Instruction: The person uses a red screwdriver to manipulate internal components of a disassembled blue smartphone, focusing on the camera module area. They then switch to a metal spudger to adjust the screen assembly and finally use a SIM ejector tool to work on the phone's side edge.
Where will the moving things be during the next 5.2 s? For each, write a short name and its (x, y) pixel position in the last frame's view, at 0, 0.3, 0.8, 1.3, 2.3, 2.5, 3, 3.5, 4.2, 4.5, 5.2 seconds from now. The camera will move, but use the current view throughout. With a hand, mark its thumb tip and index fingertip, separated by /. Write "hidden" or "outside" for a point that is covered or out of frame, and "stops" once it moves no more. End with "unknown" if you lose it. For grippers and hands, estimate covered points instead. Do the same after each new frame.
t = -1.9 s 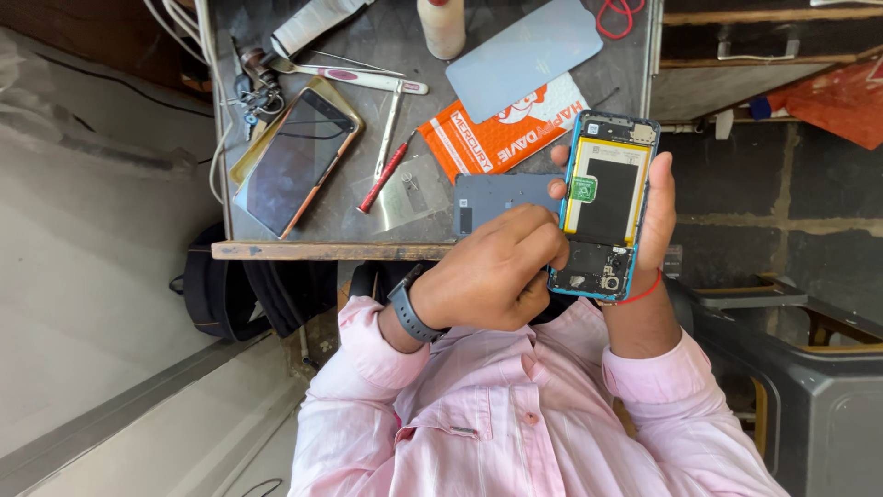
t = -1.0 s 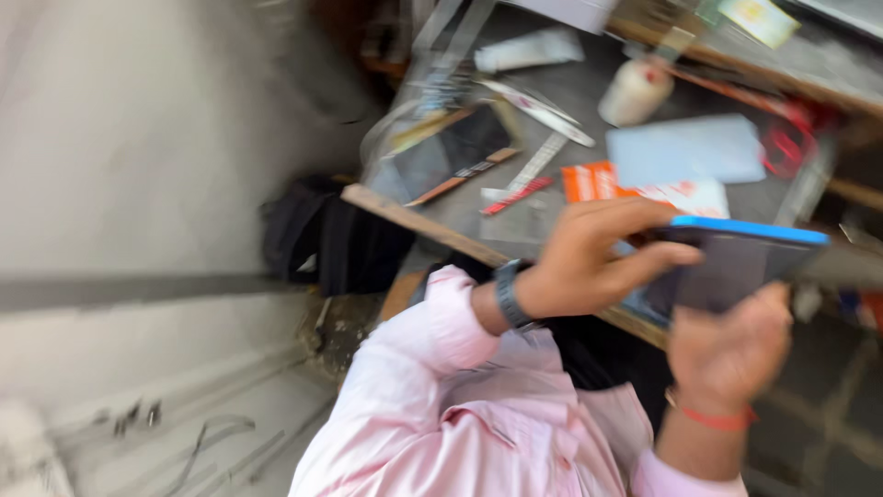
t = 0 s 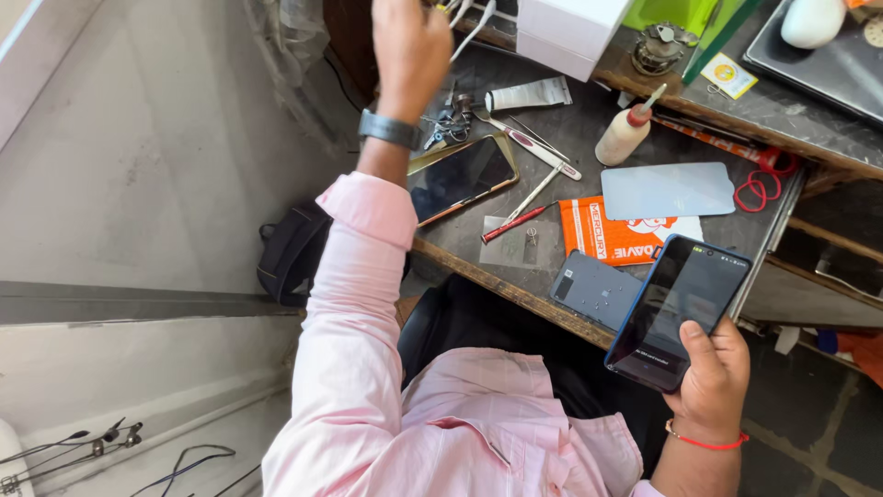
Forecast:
blue smartphone: (679, 315) (684, 312) (686, 311) (682, 311) (671, 315) (675, 317) (677, 316) (675, 316) (683, 314) (709, 313) (708, 318)
SIM card tray: hidden hidden hidden hidden hidden (643, 258) (644, 256) (628, 261) (622, 256) (613, 271) (606, 266)
left hand: (435, 6)/outside outside/(418, 5) (450, 32)/(448, 25) (622, 244)/(633, 205) (642, 278)/(650, 239) (650, 273)/(656, 240) (648, 277)/(655, 239) (641, 269)/(647, 246) (639, 267)/(646, 245) (619, 280)/(628, 261) (555, 200)/(551, 183)
right hand: (689, 327)/(682, 297) (697, 323)/(688, 298) (702, 322)/(691, 300) (703, 317)/(685, 289) (695, 320)/(672, 293) (699, 321)/(674, 294) (700, 323)/(677, 298) (697, 322)/(675, 295) (707, 323)/(684, 295) (733, 322)/(713, 292) (734, 325)/(709, 302)

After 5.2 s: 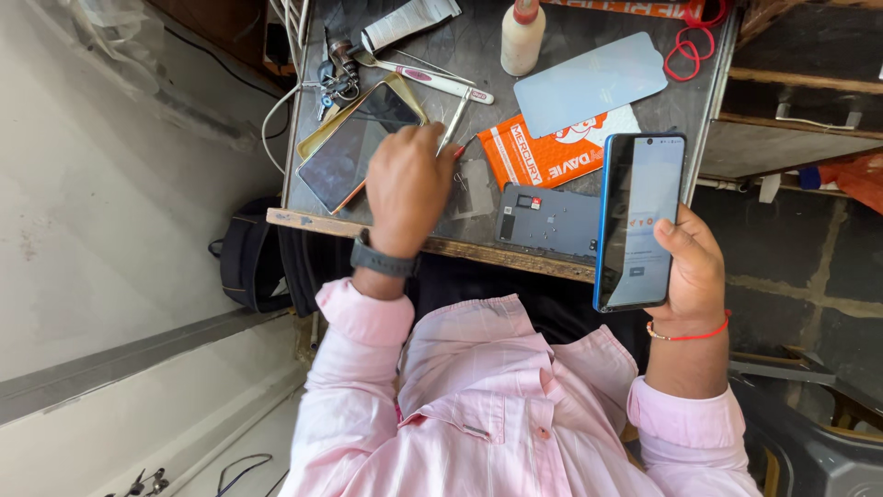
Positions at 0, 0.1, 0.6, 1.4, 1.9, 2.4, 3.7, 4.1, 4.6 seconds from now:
blue smartphone: (639, 222) (636, 224) (646, 242) (676, 242) (675, 244) (679, 248) (687, 233) (691, 232) (679, 235)
flat metal spudger: (453, 124) (454, 123) (489, 181) (566, 231) (565, 237) (564, 244) (599, 287) (602, 277) (571, 233)
left hand: (455, 151)/(444, 134) (443, 149)/(436, 139) (529, 188)/(518, 180) (638, 229)/(617, 222) (644, 230)/(618, 227) (645, 238)/(619, 236) (656, 234)/(644, 232) (660, 223)/(645, 221) (649, 218)/(630, 213)
right hand: (663, 222)/(637, 205) (659, 228)/(634, 201) (646, 252)/(629, 220) (651, 261)/(652, 229) (649, 262)/(651, 231) (649, 266)/(652, 235) (645, 257)/(656, 221) stops

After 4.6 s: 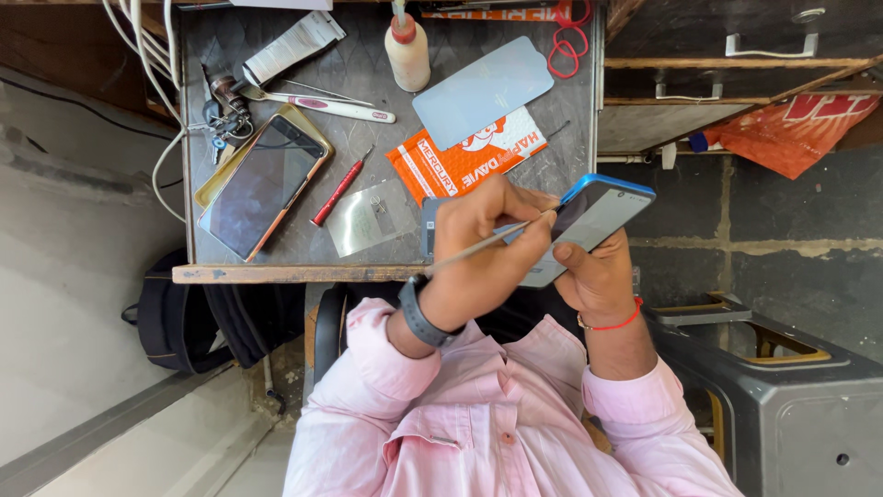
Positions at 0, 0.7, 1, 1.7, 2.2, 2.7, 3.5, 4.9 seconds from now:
blue smartphone: (586, 228) (594, 213) (592, 213) (593, 216) (602, 207) (608, 207) (627, 207) (645, 222)
flat metal spudger: (486, 243) (512, 284) (523, 282) (474, 239) (496, 292) (451, 260) (453, 260) (466, 270)
left hand: (551, 220)/(532, 219) (552, 227)/(538, 230) (547, 226)/(534, 235) (529, 224)/(513, 225) (519, 244)/(510, 244) (504, 248)/(491, 247) (503, 251)/(486, 252) (520, 242)/(501, 247)
right hand: (559, 249)/(564, 214) (565, 236)/(568, 206) (559, 233)/(567, 200) (575, 229)/(580, 201) (580, 221)/(592, 191) (603, 219)/(608, 198) (635, 223)/(624, 204) (646, 236)/(637, 212)

